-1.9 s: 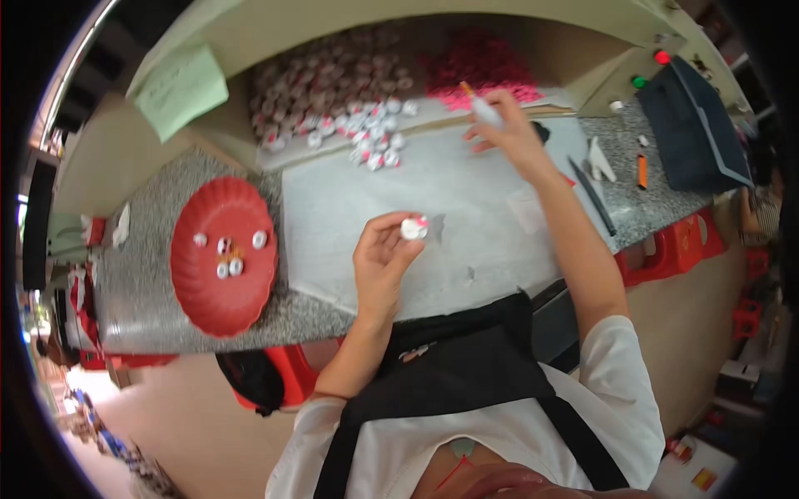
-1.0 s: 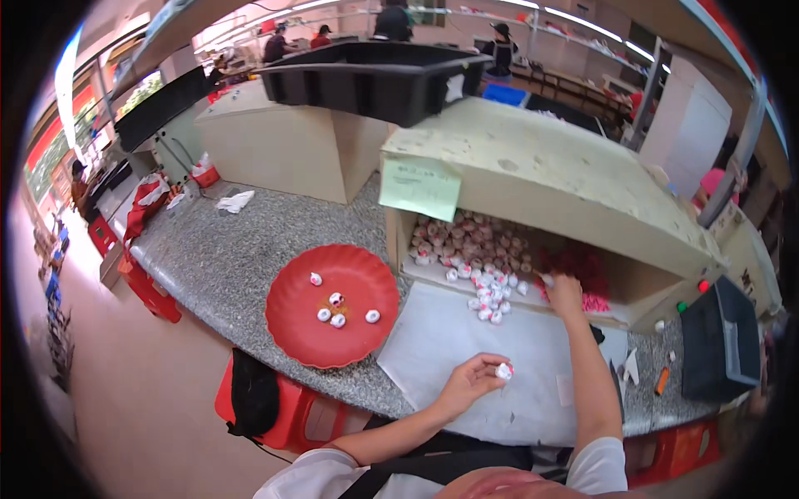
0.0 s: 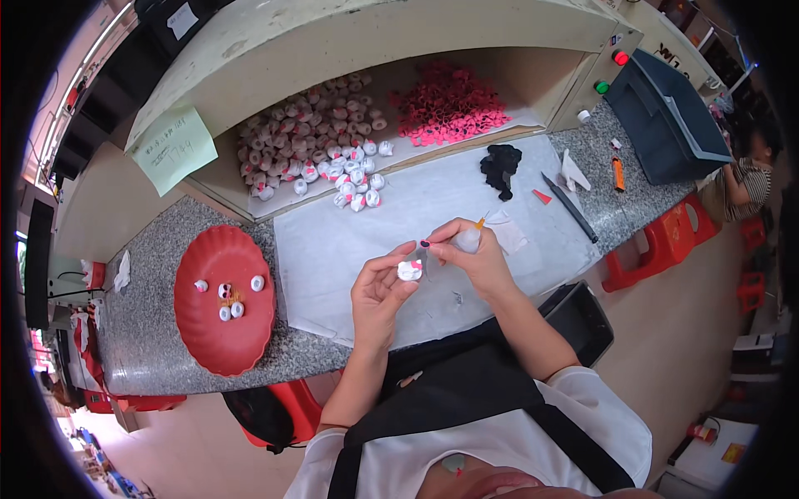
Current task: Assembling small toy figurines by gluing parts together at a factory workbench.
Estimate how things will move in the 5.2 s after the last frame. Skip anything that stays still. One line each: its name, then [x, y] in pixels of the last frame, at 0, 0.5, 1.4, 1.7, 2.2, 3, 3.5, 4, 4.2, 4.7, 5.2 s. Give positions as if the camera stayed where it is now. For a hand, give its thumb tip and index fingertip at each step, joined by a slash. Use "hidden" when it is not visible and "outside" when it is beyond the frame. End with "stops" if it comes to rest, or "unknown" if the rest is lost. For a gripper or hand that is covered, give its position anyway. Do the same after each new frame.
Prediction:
translucent glue bottle with orange nozzle: [467, 240] [483, 242] [460, 267] [466, 255] [457, 265] [467, 256] [462, 262] [453, 251] [467, 252] [471, 255] [478, 233]
white toy cat head with pink bow: [409, 269] [409, 259] [418, 268] [425, 263] [412, 273] [429, 261] [423, 273] [307, 299] [281, 301] [226, 304] [226, 304]
tiny pink toy sunglasses: [424, 243] [434, 247] [425, 278] hidden hidden hidden hidden hidden hidden hidden hidden
left hand: [414, 283]/[398, 257] [415, 275]/[398, 249] [413, 282]/[407, 258] [419, 279]/[414, 256] [412, 282]/[407, 264] [420, 273]/[415, 250] [417, 284]/[412, 261] [323, 292]/[315, 279] [261, 290]/[243, 267] [383, 151]/[386, 138] [382, 252]/[393, 247]
right hand: [434, 251]/[432, 243] [446, 251]/[447, 243] [428, 283]/[427, 253] [430, 276]/[426, 251] [425, 283]/[422, 265] [434, 271]/[430, 251] [430, 279]/[425, 259] [427, 269]/[416, 238] [440, 269]/[432, 234] [464, 270]/[462, 236] [479, 246]/[475, 220]

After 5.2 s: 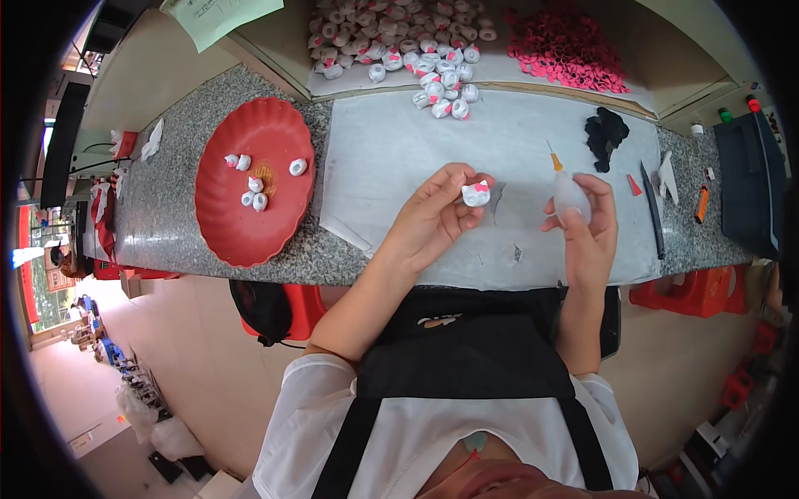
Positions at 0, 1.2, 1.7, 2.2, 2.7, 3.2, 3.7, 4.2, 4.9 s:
translucent glue bottle with orange nozzle: [571, 198] [545, 259] [552, 259] [547, 259] [544, 259] [582, 129] [571, 91] [543, 212] [532, 220]
white toy cat head with pink bow: [476, 193] [480, 198] [482, 198] [483, 201] [482, 200] [464, 188] [465, 188] [484, 200] [492, 213]
tiny pink toy sunglasses: hidden hidden hidden hidden hidden hidden [525, 93] [488, 214] [492, 222]
left hand: [460, 175]/[473, 174] [479, 216]/[475, 176] [478, 216]/[476, 177] [484, 221]/[482, 181] [484, 219]/[484, 186] [468, 205]/[460, 169] [468, 206]/[460, 171] [484, 218]/[483, 186] [483, 227]/[489, 199]
right hand: [567, 213]/[571, 183] [511, 277]/[567, 249] [517, 272]/[571, 250] [513, 270]/[567, 249] [513, 268]/[564, 248] [570, 137]/[575, 113] [540, 98]/[544, 96] [505, 217]/[511, 210] [492, 231]/[499, 198]

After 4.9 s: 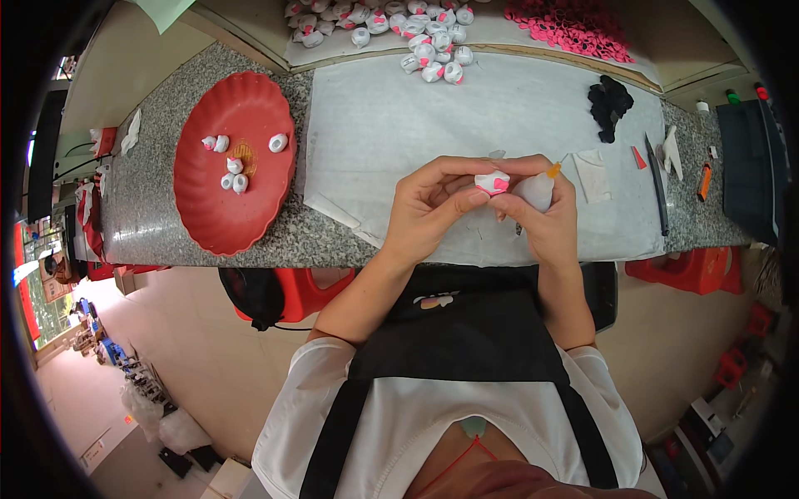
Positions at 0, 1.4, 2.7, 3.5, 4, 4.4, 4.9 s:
translucent glue bottle with orange nozzle: [536, 191] [553, 163] [599, 184] [547, 234] stops
white toy cat head with pink bow: [492, 183] [243, 148] stops
left hand: [482, 199]/[488, 167] [413, 100]/[427, 76] [468, 175]/[470, 144] [477, 186]/[468, 141] [478, 188]/[470, 141] [481, 192]/[477, 147] [480, 190]/[479, 151]
right hand: [492, 203]/[499, 167] [529, 180]/[540, 129] [606, 197]/[617, 169] [509, 253]/[568, 223] [518, 249]/[575, 224] [513, 252]/[571, 225] [511, 251]/[566, 226]

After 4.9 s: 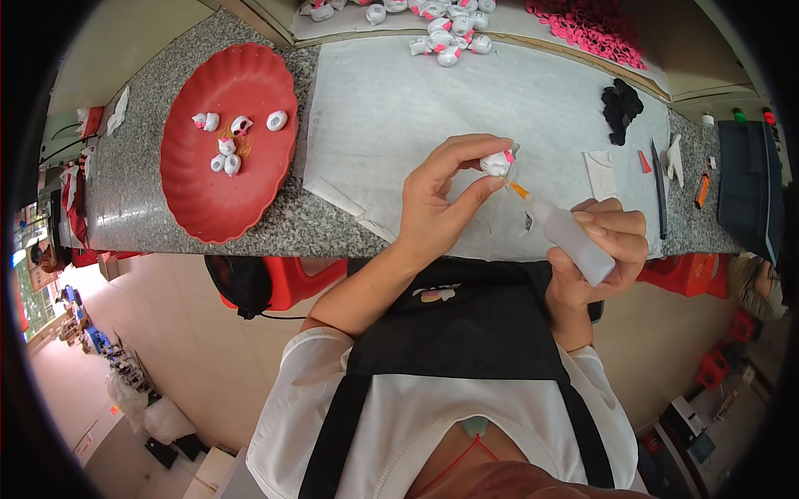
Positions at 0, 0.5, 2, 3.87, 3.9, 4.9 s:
translucent glue bottle with orange nozzle: [573, 241] [615, 113] [570, 186] [544, 180] [546, 177] [580, 174]
white toy cat head with pink bow: [497, 162] [470, 146] [496, 165] [280, 119] [245, 124] [221, 125]
left hand: [497, 184]/[500, 145] [477, 167]/[467, 120] [501, 181]/[509, 151] [355, 134]/[324, 104] [311, 113]/[272, 91] [434, 80]/[451, 57]
right hand: [532, 251]/[592, 230] [605, 122]/[612, 100] [525, 184]/[535, 176] [504, 173]/[512, 125] [510, 171]/[521, 122] [576, 189]/[580, 144]

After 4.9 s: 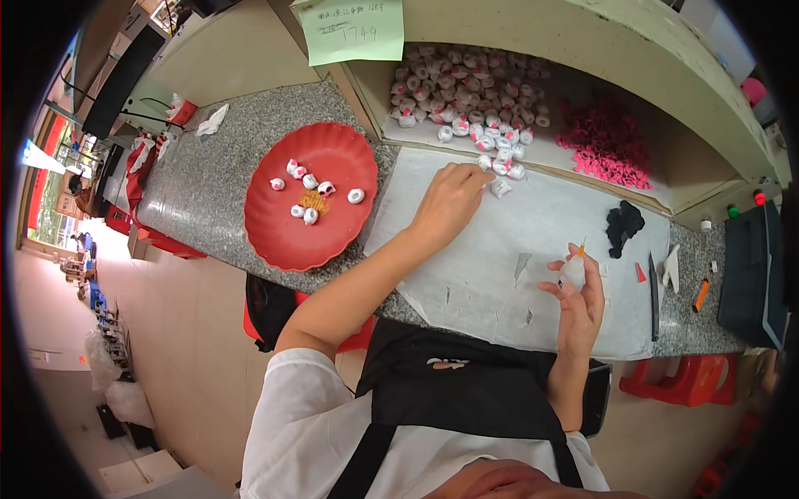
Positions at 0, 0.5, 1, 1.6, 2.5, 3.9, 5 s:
translucent glue bottle with orange nozzle: [573, 272] [619, 272] [577, 307] [578, 312] [574, 310] [591, 180] [580, 279]
white toy cat head with pink bow: [484, 163] [521, 243] [518, 252] [521, 254] [522, 262] [507, 242] [520, 255]
left hand: [477, 190]/[491, 175] [518, 259]/[521, 225] [516, 268]/[516, 235] [518, 268]/[518, 236] [521, 279]/[525, 246] [507, 259]/[506, 225] [515, 269]/[523, 243]
right hand: [568, 283]/[576, 248] [619, 284]/[633, 264] [557, 316]/[597, 301] [552, 318]/[595, 304] [549, 317]/[594, 303] [583, 177]/[589, 166] [544, 277]/[550, 268]

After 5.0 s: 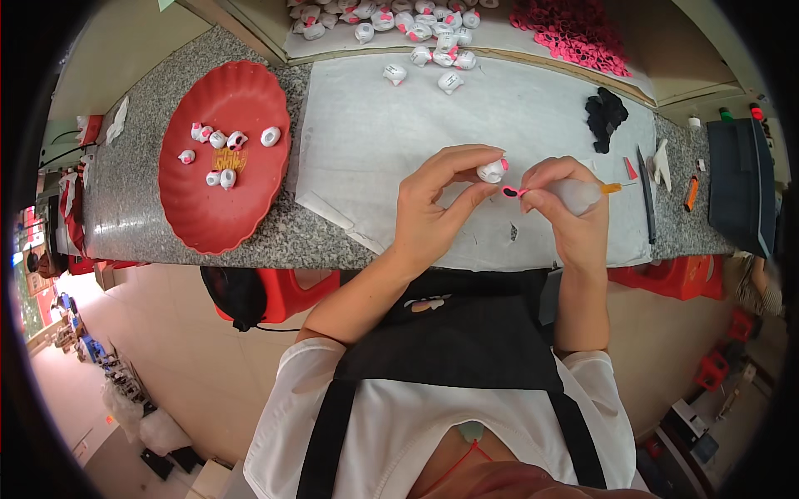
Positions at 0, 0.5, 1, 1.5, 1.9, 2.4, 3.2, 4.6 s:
translucent glue bottle with orange nozzle: [576, 195] [560, 196] [555, 203] [556, 208] [559, 210] [595, 202] [533, 231] [606, 327]
white toy cat head with pink bow: [492, 170] [499, 180] [508, 198] [509, 192] [511, 200] [496, 176] [489, 177] [536, 327]
folded white tissue: [587, 180] [587, 180] [587, 180] [587, 180] [587, 180] [580, 177] [503, 168] [607, 160]
left hand: [488, 188]/[493, 154] [498, 196]/[500, 160] [494, 212]/[504, 183] [499, 208]/[506, 178] [500, 214]/[508, 185] [489, 186]/[493, 157] [493, 191]/[487, 160] [516, 329]/[523, 318]
right hand: [528, 195]/[535, 183] [515, 195]/[527, 175] [510, 212]/[514, 177] [512, 210]/[512, 175] [515, 215]/[517, 182] [585, 191]/[591, 180] [513, 192]/[518, 182] [522, 329]/[542, 304]

